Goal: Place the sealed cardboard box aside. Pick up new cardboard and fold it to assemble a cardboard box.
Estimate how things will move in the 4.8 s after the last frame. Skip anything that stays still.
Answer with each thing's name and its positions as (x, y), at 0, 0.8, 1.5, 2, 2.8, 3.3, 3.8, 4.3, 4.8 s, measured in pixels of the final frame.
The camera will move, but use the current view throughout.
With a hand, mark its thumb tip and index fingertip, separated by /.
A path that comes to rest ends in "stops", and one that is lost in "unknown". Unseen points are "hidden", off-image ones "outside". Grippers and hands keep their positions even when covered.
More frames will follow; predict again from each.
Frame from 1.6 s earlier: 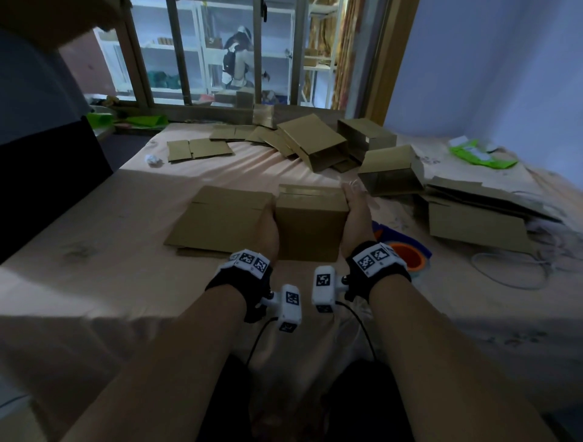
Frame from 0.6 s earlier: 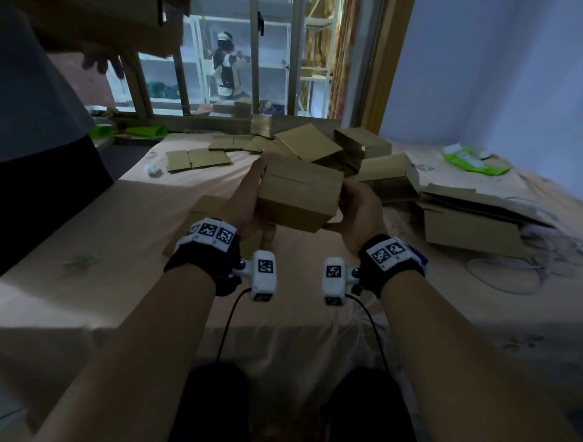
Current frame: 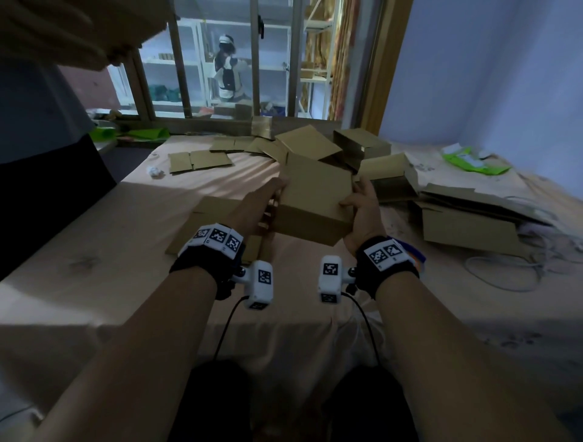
small brown cardboard box with taped bottom: (313, 200) (308, 220) (304, 213) (239, 204) (125, 214) (147, 221) stops
left hand: (286, 177)/(288, 199) (285, 241)/(285, 209) (287, 242)/(277, 202) (216, 190)/(221, 194) (90, 211)/(108, 212) (115, 216)/(137, 221) (114, 215)/(133, 219) (94, 195)/(89, 181) (158, 172)/(149, 143)
right hand: (338, 199)/(345, 177) (331, 233)/(336, 204) (322, 219)/(337, 194) (266, 192)/(257, 193) (159, 223)/(159, 213) (173, 235)/(176, 216) (171, 224)/(169, 215) (208, 201)/(206, 203) (242, 195)/(244, 197)

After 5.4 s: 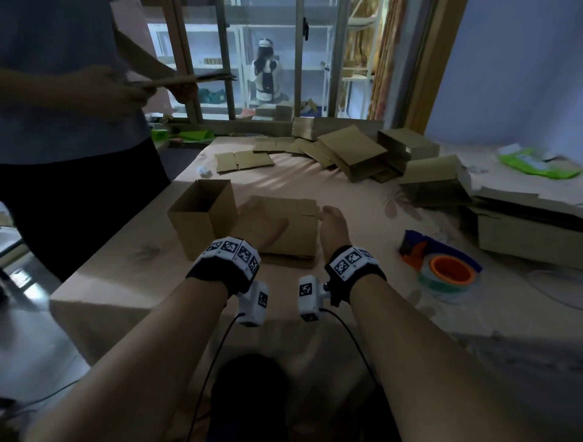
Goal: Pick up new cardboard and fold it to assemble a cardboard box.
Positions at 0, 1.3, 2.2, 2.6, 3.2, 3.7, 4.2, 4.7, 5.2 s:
foldable brown cardboard box blank: (287, 226) (297, 218) (330, 189) (361, 195) (347, 207) (340, 214) stops
left hand: (283, 221)/(266, 208) (290, 223)/(268, 206) (310, 211)/(309, 221) (304, 205)/(310, 210) (302, 207)/(293, 200) (299, 227)/(288, 220) (299, 230)/(276, 203) (303, 234)/(273, 201) (301, 236)/(280, 205)
right hand: (323, 214)/(322, 207) (324, 217)/(327, 217) (369, 199)/(367, 186) (391, 207)/(408, 195) (383, 213)/(403, 204) (382, 229)/(381, 220) (386, 229)/(375, 223) (387, 231)/(375, 228) (379, 234)/(375, 222)

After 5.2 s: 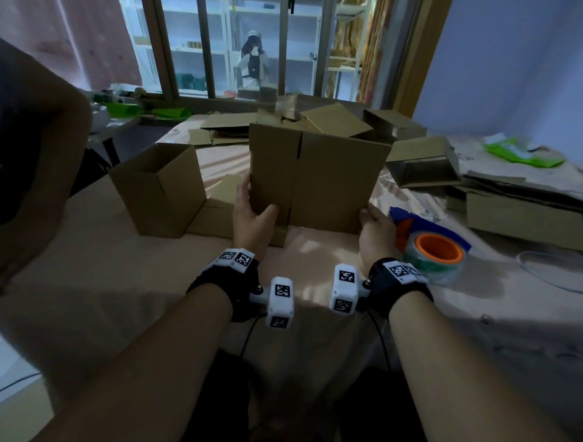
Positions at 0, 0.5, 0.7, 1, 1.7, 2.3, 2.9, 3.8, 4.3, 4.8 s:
foldable brown cardboard box blank: (315, 179) (316, 177) (313, 178) (308, 177) (316, 178) (323, 182) (323, 181) (326, 184) (330, 181) (339, 176)
left hand: (273, 207)/(251, 172) (285, 214)/(249, 171) (286, 221)/(244, 174) (291, 215)/(236, 174) (294, 222)/(249, 178) (293, 227)/(274, 179) (280, 228)/(262, 168) (279, 231)/(282, 182) (302, 208)/(278, 176) (325, 177)/(286, 163)
right hand: (362, 208)/(357, 197) (357, 218)/(357, 197) (359, 214)/(359, 193) (354, 215)/(352, 198) (351, 207)/(347, 196) (348, 202)/(341, 192) (344, 207)/(345, 198) (339, 211)/(361, 198) (335, 207)/(347, 189) (339, 203)/(354, 187)

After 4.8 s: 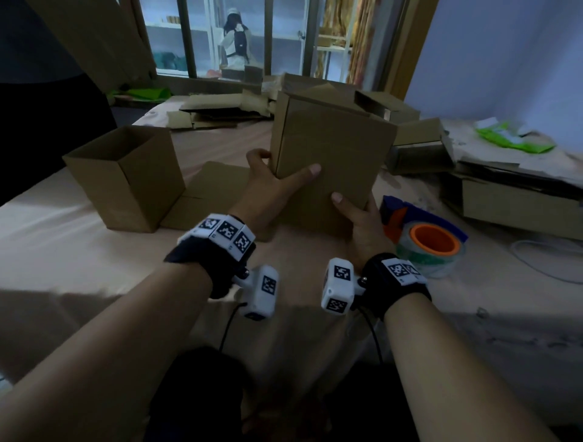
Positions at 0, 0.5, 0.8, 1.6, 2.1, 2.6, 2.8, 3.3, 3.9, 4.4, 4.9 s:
foldable brown cardboard box blank: (330, 164) (322, 169) (320, 174) (320, 178) (319, 177) (318, 177) stops
left hand: (315, 165)/(272, 149) (307, 126)/(273, 90) (311, 133)/(282, 105) (307, 139)/(284, 108) (301, 142)/(279, 109) (302, 141)/(281, 108) (303, 141)/(285, 120) (304, 142)/(291, 139) (306, 141)/(290, 136) (299, 138)/(290, 136) (283, 145)/(276, 128)
right hand: (330, 193)/(345, 176) (325, 202)/(332, 192) (322, 204)/(340, 182) (347, 150)/(368, 127) (349, 150)/(371, 126) (353, 151)/(372, 127) (353, 151)/(371, 126) (355, 151)/(370, 127) (349, 149)/(349, 139) (352, 145)/(350, 139) (349, 149)/(360, 131)

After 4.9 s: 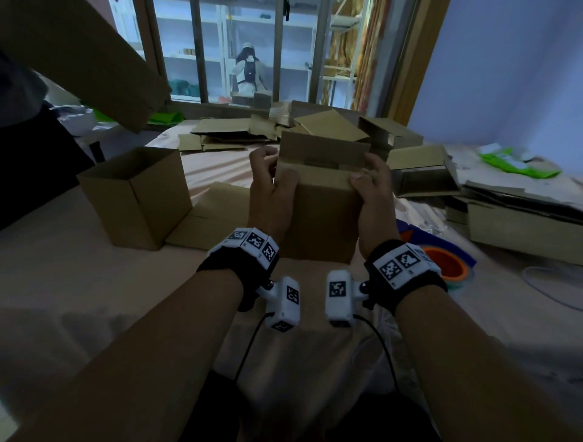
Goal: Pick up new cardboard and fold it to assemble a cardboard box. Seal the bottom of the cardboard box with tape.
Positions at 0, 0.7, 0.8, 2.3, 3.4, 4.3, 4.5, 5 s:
foldable brown cardboard box blank: (322, 202) (321, 210) (320, 212) (321, 211) (332, 193) (348, 202) (347, 206) (339, 205)
left hand: (289, 167)/(282, 151) (290, 167)/(290, 148) (291, 167)/(290, 160) (283, 164)/(286, 171) (288, 163)/(301, 163) (364, 174)/(349, 175) (366, 174)/(348, 177) (370, 178)/(347, 183)
right hand: (354, 172)/(364, 155) (353, 175)/(364, 158) (354, 175)/(362, 165) (357, 177)/(357, 176) (365, 170)/(356, 179) (371, 174)/(362, 171) (378, 174)/(374, 166) (411, 226)/(431, 227)

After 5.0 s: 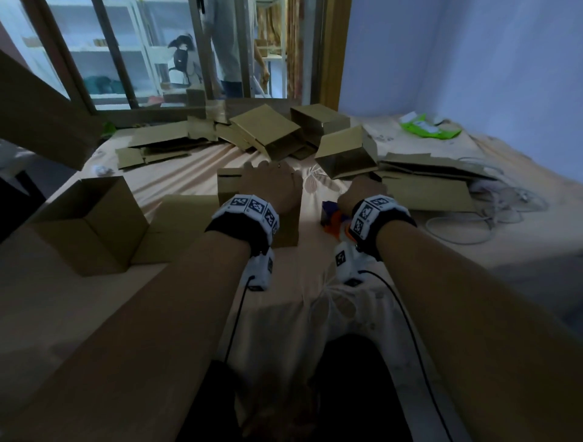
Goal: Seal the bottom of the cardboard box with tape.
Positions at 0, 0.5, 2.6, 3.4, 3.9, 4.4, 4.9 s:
foldable brown cardboard box blank: (269, 208) (271, 210) (240, 191) (240, 191) (238, 195) (233, 195) (226, 193)
blue and orange tape dispenser: (335, 220) (347, 222) (247, 140) (244, 140) (239, 141) (243, 136) (243, 135)
left hand: (296, 176)/(281, 180) (288, 168)/(280, 170) (228, 137)/(234, 132) (189, 138)/(208, 149) (200, 164)/(217, 160) (196, 179)/(206, 173) (230, 172)/(220, 154)
right hand: (337, 207)/(353, 204) (362, 216)/(372, 214) (263, 142)/(257, 114) (263, 146)/(255, 118) (250, 151)/(248, 129) (254, 149)/(251, 135) (252, 137)/(252, 129)

